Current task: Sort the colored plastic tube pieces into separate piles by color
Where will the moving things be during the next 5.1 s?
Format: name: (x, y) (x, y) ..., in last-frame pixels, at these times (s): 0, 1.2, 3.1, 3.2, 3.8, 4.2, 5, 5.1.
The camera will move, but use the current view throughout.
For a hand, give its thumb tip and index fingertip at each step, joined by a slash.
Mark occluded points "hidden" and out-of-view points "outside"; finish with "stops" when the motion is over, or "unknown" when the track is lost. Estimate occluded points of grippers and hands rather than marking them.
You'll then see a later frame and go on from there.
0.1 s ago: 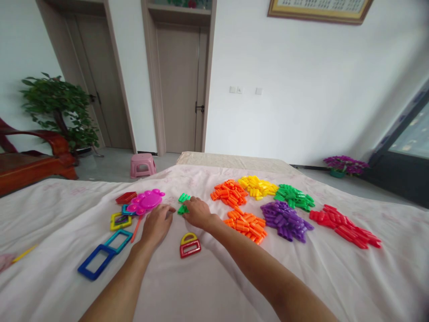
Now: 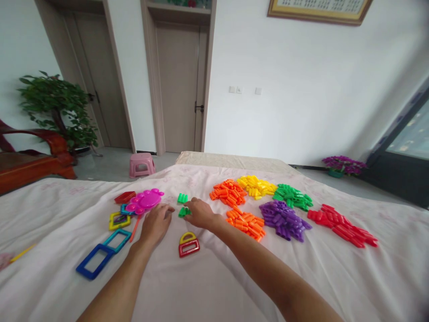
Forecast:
pink flower-shaped plate: (145, 201) (145, 201) (156, 199) (165, 202) (195, 209) stops
dark blue rectangular magnetic tile: (95, 261) (95, 261) hidden hidden (125, 241) (133, 244) (149, 250) (149, 250)
light blue square magnetic tile: (117, 241) (117, 241) (117, 241) (117, 241) (128, 224) (140, 224) (157, 224) (157, 224)
light blue square magnetic tile: (127, 210) (127, 210) hidden (152, 216) (168, 220) hidden hidden hidden
yellow square magnetic tile: (119, 220) (119, 220) (132, 221) (143, 223) (155, 226) hidden hidden hidden
thin orange stick: (135, 229) (135, 229) (137, 231) (148, 232) (171, 262) (171, 262) hidden hidden
left hand: (169, 214)/(173, 212) (169, 214)/(173, 211) (153, 198)/(147, 194) (161, 202)/(157, 195) (135, 219)/(127, 215) (174, 219)/(171, 212) (193, 240)/(197, 237) (189, 237)/(194, 232)
right hand: (187, 216)/(185, 208) (205, 203)/(199, 195) (212, 250)/(207, 235) (211, 250)/(207, 235) (211, 250)/(208, 242) (213, 248)/(212, 242) (217, 249)/(214, 246) (216, 249)/(214, 248)

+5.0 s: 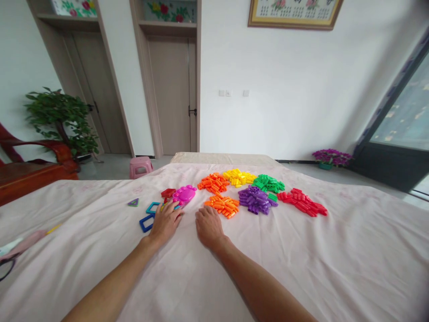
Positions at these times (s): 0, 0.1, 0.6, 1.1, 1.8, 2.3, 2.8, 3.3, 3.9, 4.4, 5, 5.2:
right hand: (197, 220)/(196, 219) (197, 220)/(196, 220) (198, 220)/(191, 215) (203, 186)/(199, 182) (233, 187)/(225, 179) (234, 178)/(230, 172) (272, 193)/(262, 187) (273, 195)/(263, 189) (262, 193)/(250, 186) (269, 188)/(258, 182) (214, 185)/(206, 180) (201, 192)/(195, 189)

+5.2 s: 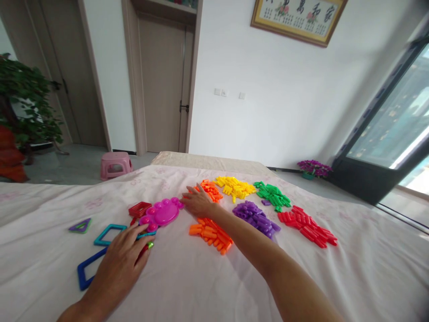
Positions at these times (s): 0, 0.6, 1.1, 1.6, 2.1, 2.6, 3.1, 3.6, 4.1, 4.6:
pink flower-shaped plate: (162, 213) (162, 213) (162, 213) (162, 213) (162, 213) (159, 213) (170, 220) (88, 209) (33, 239) (26, 242)
dark blue rectangular magnetic tile: (90, 269) (90, 269) (90, 269) (90, 269) (79, 269) (86, 266) (92, 263) (99, 260) (99, 260) (80, 266)
light blue square magnetic tile: (110, 234) (110, 234) (110, 234) (110, 234) (112, 230) (113, 227) (116, 229) (120, 232) (120, 232) (115, 228)
yellow square magnetic tile: hidden hidden (126, 238) (126, 238) (124, 240) (122, 242) (119, 244) (60, 267) stops
red rectangular magnetic tile: (136, 255) (136, 255) (136, 255) (136, 255) (138, 254) (135, 256) (133, 263) (133, 263) (133, 263) (126, 269)
yellow semicircle magnetic tile: hidden hidden (130, 250) (130, 250) (129, 248) (127, 247) (128, 254) (128, 254) (128, 254) (120, 261)
lime green semicircle magnetic tile: (150, 244) (150, 244) (150, 244) (150, 244) (149, 245) (147, 243) (148, 249) (148, 249) (148, 249) (144, 253)
pile of light orange tube blocks: (212, 234) (212, 234) (219, 231) (228, 231) stops
left hand: (149, 246)/(154, 238) (151, 250)/(159, 239) (216, 249)/(211, 211) (234, 248)/(228, 215) (147, 235)/(141, 215) (132, 246)/(135, 240) (128, 238)/(132, 217) (80, 222)/(88, 216) (24, 246)/(32, 227) (143, 250)/(150, 232)
right hand: (186, 208)/(180, 203) (222, 196)/(219, 194) (243, 213)/(241, 215) (230, 217)/(224, 219) (187, 239)/(185, 221) (171, 226)/(169, 209) (182, 214)/(176, 203) (165, 228)/(158, 214) (158, 243)/(147, 237) (164, 231)/(154, 218)

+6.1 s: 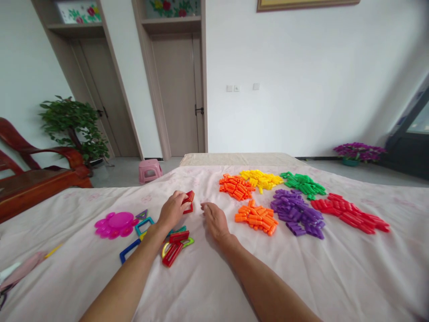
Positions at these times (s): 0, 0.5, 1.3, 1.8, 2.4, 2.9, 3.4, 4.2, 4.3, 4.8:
red square magnetic tiles: (188, 201) (196, 208) (200, 205) (202, 207) (198, 207) (201, 207) (201, 207) (199, 202) stops
red rectangular magnetic tile: (179, 237) (179, 237) (179, 237) (179, 237) (179, 237) (179, 237) (179, 237) (181, 237) (179, 235) (184, 219)
teal triangle magnetic tile: (180, 230) (180, 230) (180, 230) (180, 230) (180, 230) (180, 230) (180, 230) (180, 233) (179, 230) (180, 219)
left hand: (188, 203)/(189, 202) (187, 215)/(186, 212) (194, 203)/(193, 198) unknown
right hand: (206, 206)/(200, 206) (211, 211)/(206, 203) (202, 202)/(204, 206) (207, 201)/(208, 207) (207, 203)/(205, 204) (202, 214)/(203, 212) (204, 216)/(206, 207) (192, 236)/(185, 226) (190, 234)/(185, 225) (195, 217)/(192, 210)

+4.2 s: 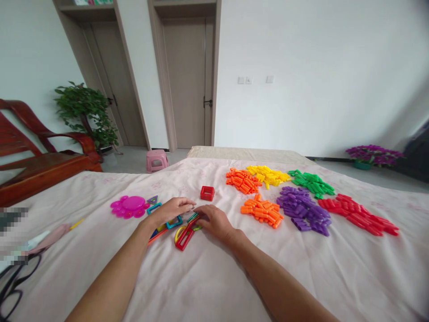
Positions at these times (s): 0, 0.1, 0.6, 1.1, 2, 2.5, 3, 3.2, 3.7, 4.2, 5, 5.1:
light blue square magnetic tile: (174, 222) (174, 222) (174, 222) (174, 222) (174, 222) (174, 222) (174, 222) (174, 222) (174, 222) (174, 222) (176, 200) (182, 200)
red rectangular magnetic tile: (184, 238) (184, 238) (184, 238) (184, 238) (183, 239) (193, 214) (210, 203) stops
red rectangular magnetic tile: (194, 221) (192, 219) (196, 205) (208, 205) (209, 207) (209, 207) (209, 207) (209, 207) (209, 207) (207, 208) (207, 209) hidden
yellow semicircle magnetic tile: (179, 233) (179, 233) (179, 233) (179, 233) (179, 234) (187, 218) (193, 206) (191, 216) stops
teal triangle magnetic tile: (192, 217) (192, 214) (193, 204) (189, 203) stops
left hand: (193, 208)/(197, 206) (194, 210)/(199, 207) (194, 213)/(201, 201) (190, 205)/(193, 200) (184, 195)/(186, 196) (197, 211)/(198, 207) (192, 204)/(191, 210) (194, 210)/(195, 211) (201, 210)/(206, 201) (189, 201)/(191, 198) (179, 201)/(176, 203) (186, 202)/(182, 203)
right hand: (200, 223)/(194, 213) (198, 220)/(194, 212) (204, 206)/(200, 199) (214, 205)/(210, 204) (185, 236)/(185, 225) (199, 215)/(201, 213) (213, 199)/(216, 200) (213, 202)/(215, 205) (211, 209)/(209, 206) (212, 206)/(212, 200) (213, 200)/(209, 198) (205, 202)/(201, 198)

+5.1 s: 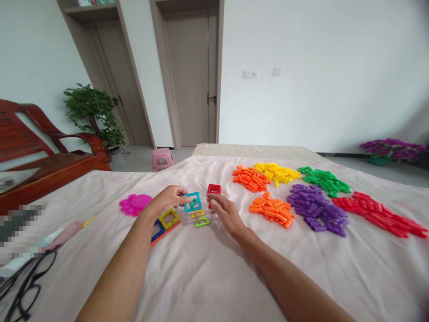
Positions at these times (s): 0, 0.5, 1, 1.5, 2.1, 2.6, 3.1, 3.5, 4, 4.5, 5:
light blue square magnetic tile: hidden (162, 211) (167, 200) hidden hidden hidden hidden hidden hidden hidden hidden
light blue square magnetic tile: (192, 201) (205, 208) (209, 209) (221, 202) (222, 203) (227, 191) hidden hidden hidden hidden hidden
yellow square magnetic tile: (170, 218) (170, 218) (173, 217) (198, 212) stops
dark blue square magnetic tile: hidden hidden hidden (196, 199) (204, 201) (205, 197) (213, 195) (210, 194) (209, 199) (212, 205) (231, 190)
left hand: (193, 201)/(189, 202) (162, 205)/(159, 205) (164, 199)/(165, 197) (202, 195)/(198, 193) (204, 195)/(206, 191) (207, 194)/(208, 196) (211, 198)/(210, 198) (210, 197)/(211, 199) (206, 194)/(208, 198) (208, 196)/(210, 201) (186, 190)/(184, 188)
right hand: (212, 201)/(208, 197) (210, 206)/(208, 203) (210, 208)/(206, 204) (213, 202)/(209, 200) (212, 201)/(211, 203) (221, 193)/(222, 192) (213, 202)/(209, 197) (214, 202)/(213, 198) (210, 208)/(213, 189) (210, 215)/(207, 192) (234, 198)/(232, 186)

